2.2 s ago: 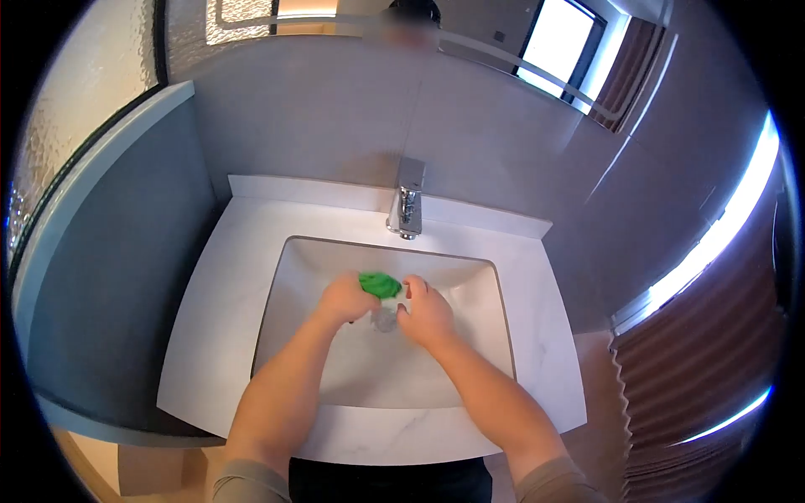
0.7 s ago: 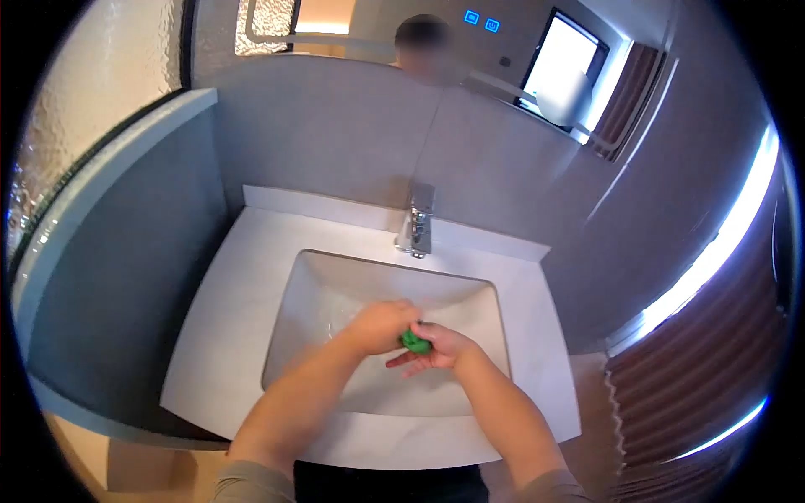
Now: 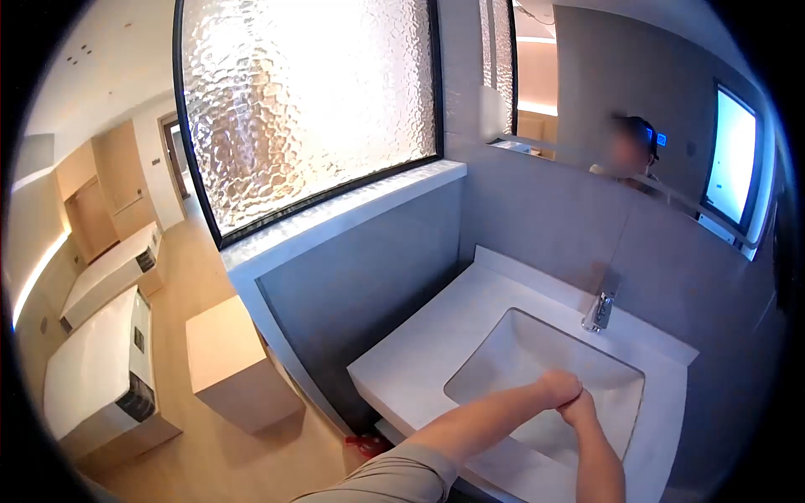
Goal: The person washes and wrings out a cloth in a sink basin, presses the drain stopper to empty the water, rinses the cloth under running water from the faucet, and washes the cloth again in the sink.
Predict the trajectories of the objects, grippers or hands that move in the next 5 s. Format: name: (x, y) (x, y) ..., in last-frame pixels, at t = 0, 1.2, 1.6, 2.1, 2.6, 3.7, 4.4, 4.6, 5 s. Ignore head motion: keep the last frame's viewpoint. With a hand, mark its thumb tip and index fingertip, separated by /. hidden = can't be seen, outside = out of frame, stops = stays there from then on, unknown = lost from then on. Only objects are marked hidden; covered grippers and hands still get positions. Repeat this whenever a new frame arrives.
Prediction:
green cloth with black trim: hidden (574, 373) (574, 376) (584, 372) (580, 371) (578, 376) (593, 380) (593, 380) (575, 363)
left hand: (569, 392)/(566, 390) (568, 366)/(563, 356) (560, 354)/(553, 352) (563, 364)/(573, 356) (562, 351)/(569, 331) (559, 350)/(562, 347) (563, 355)/(558, 344) (563, 355)/(558, 345) (556, 326)/(549, 319)
right hand: (553, 403)/(562, 391) (565, 382)/(581, 369) (591, 369)/(592, 365) (603, 371)/(609, 362) (617, 371)/(620, 364) (609, 378)/(609, 367) (641, 381)/(641, 370) (641, 380)/(639, 376) (615, 360)/(610, 362)

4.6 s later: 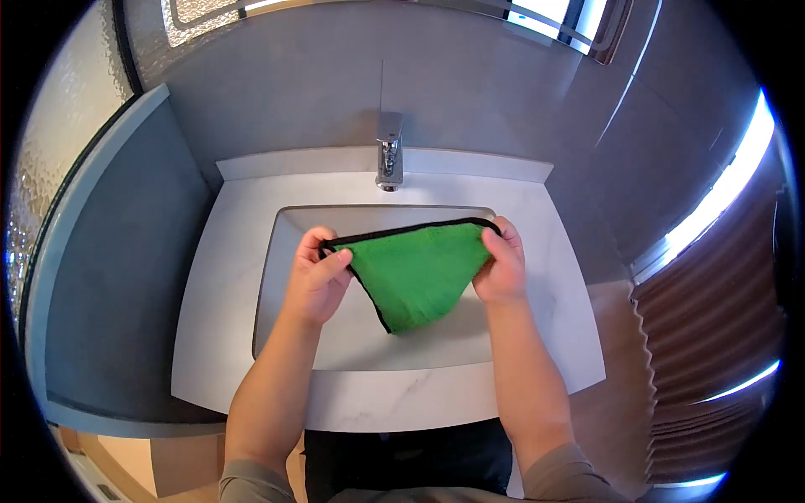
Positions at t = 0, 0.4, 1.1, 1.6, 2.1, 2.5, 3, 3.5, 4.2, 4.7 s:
green cloth with black trim: (413, 268) (380, 248) (303, 301) (295, 291) (295, 292) (304, 292) (308, 288) (336, 295) (396, 259) (392, 303)
round chrome drain stopper: (387, 283) (387, 283) (387, 283) (383, 281) (384, 283) (361, 287) (361, 287) hidden hidden hidden
left hand: (349, 254)/(336, 242) (325, 215)/(311, 210) (267, 236)/(264, 226) (272, 235)/(268, 227) (278, 235)/(272, 228) (294, 238)/(287, 230) (298, 238)/(289, 232) (318, 253)/(310, 242) (337, 226)/(329, 217) (340, 285)/(333, 270)
right hand: (491, 239)/(485, 234) (437, 220)/(433, 223) (401, 290)/(402, 289) (395, 295)/(396, 289) (401, 305)/(397, 288) (394, 190)/(394, 172) (379, 140)/(386, 122) (365, 285)/(364, 276) (448, 255)/(448, 238) (438, 291)/(435, 273)

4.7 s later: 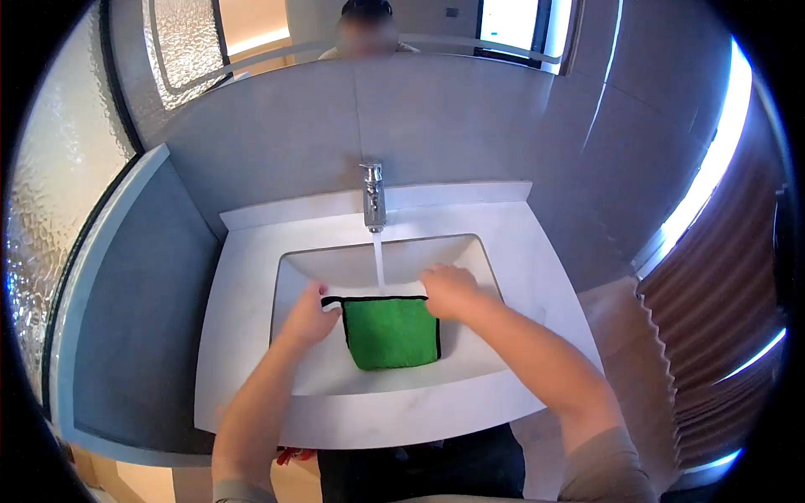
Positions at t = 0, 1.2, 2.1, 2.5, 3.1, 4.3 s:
green cloth with black trim: (390, 331) (389, 320) (379, 323) (384, 303) (374, 315) (383, 308)
left hand: (342, 319)/(335, 306) (365, 311)/(356, 298) (379, 315)/(369, 307) (374, 274)/(387, 286) (366, 282)/(384, 291) (374, 286)/(384, 295)
right hand: (431, 316)/(427, 300) (401, 297)/(405, 295) (391, 325)/(399, 313) (380, 287)/(374, 288) (366, 299)/(369, 290) (380, 300)/(380, 298)

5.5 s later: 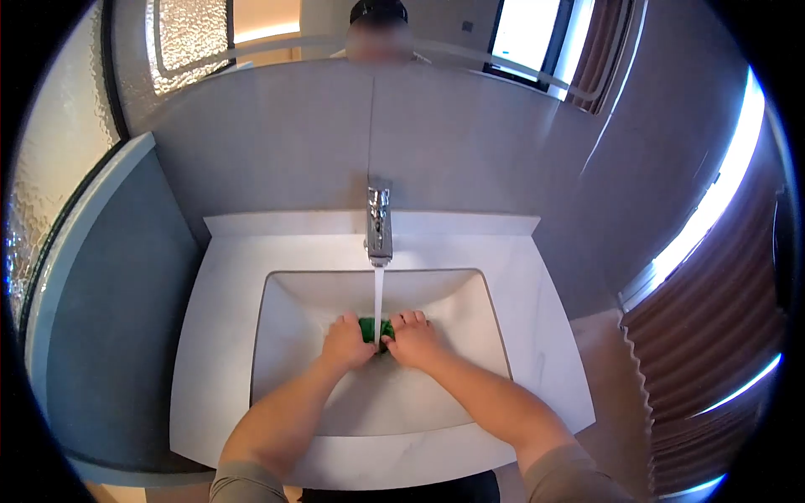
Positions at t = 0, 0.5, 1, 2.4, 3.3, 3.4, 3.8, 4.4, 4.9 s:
green cloth with black trim: (375, 333) (369, 339) (382, 348) (383, 347) (390, 348) (387, 347) (375, 344) (380, 342) (375, 334)
left hand: (378, 344)/(360, 327) (361, 315)/(375, 326) (375, 355)/(371, 329) (373, 357)/(374, 346) (382, 346)/(386, 335) (378, 351)/(380, 345) (388, 361)/(390, 344) (367, 359)/(364, 334) (337, 344)/(330, 316)
right hand: (395, 340)/(398, 328) (380, 336)/(369, 331) (395, 363)/(386, 331) (373, 364)/(380, 355) (382, 375)/(384, 366) (377, 371)/(381, 357) (384, 352)/(383, 324) (389, 351)/(387, 330) (411, 326)/(423, 306)

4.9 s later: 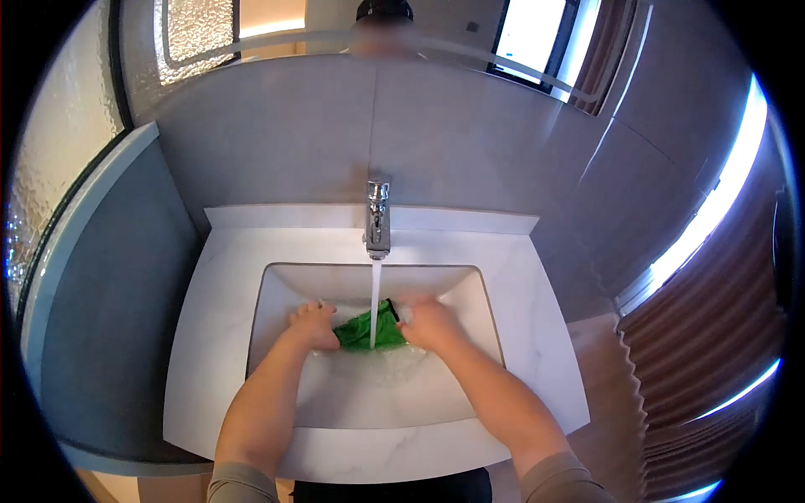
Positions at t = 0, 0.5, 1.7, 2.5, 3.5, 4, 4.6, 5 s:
green cloth with black trim: (371, 329) (386, 357) (385, 341) (379, 345) (383, 366) (377, 375) stops
left hand: (333, 338)/(327, 311) (356, 355)/(357, 340) (352, 340)/(349, 328) (356, 357)/(359, 333) (356, 354)/(363, 340) (363, 380)/(363, 343) (354, 362)/(351, 342) (356, 352)/(360, 345)
right hand: (408, 322)/(419, 303) (398, 378)/(404, 352) (401, 332)/(408, 320) (403, 350)/(395, 333) (393, 355)/(399, 341) (410, 353)/(403, 347) (413, 371)/(410, 368) (408, 364)/(407, 356)

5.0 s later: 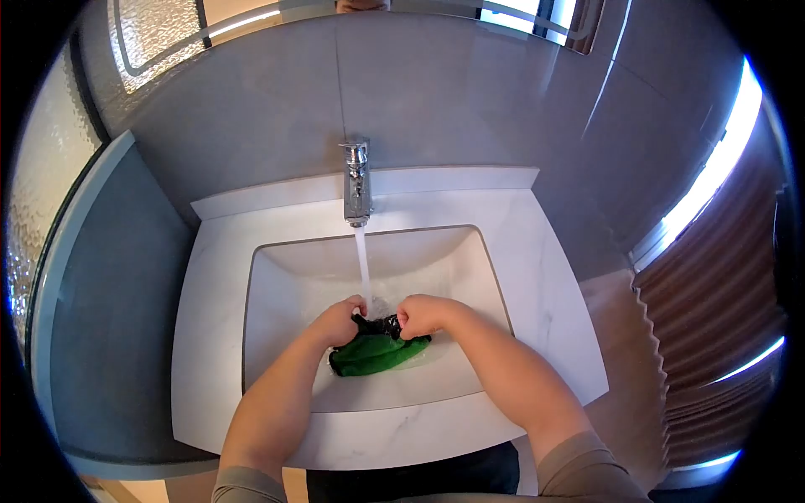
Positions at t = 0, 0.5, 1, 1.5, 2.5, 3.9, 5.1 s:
green cloth with black trim: (377, 348) (385, 338) (392, 326) (390, 321) (380, 338) (384, 334) (374, 310)
left hand: (353, 328)/(359, 320) (338, 319)/(340, 313) (356, 338)/(356, 327) (355, 338)/(355, 328) (350, 334)/(357, 318) (340, 327)/(341, 316) (325, 324)/(331, 319)
right hand: (409, 336)/(407, 328) (418, 307)/(418, 306) (402, 244)/(409, 216) (359, 206)/(361, 172) (407, 331)/(398, 310) (402, 298)/(398, 285) (412, 332)/(420, 320)

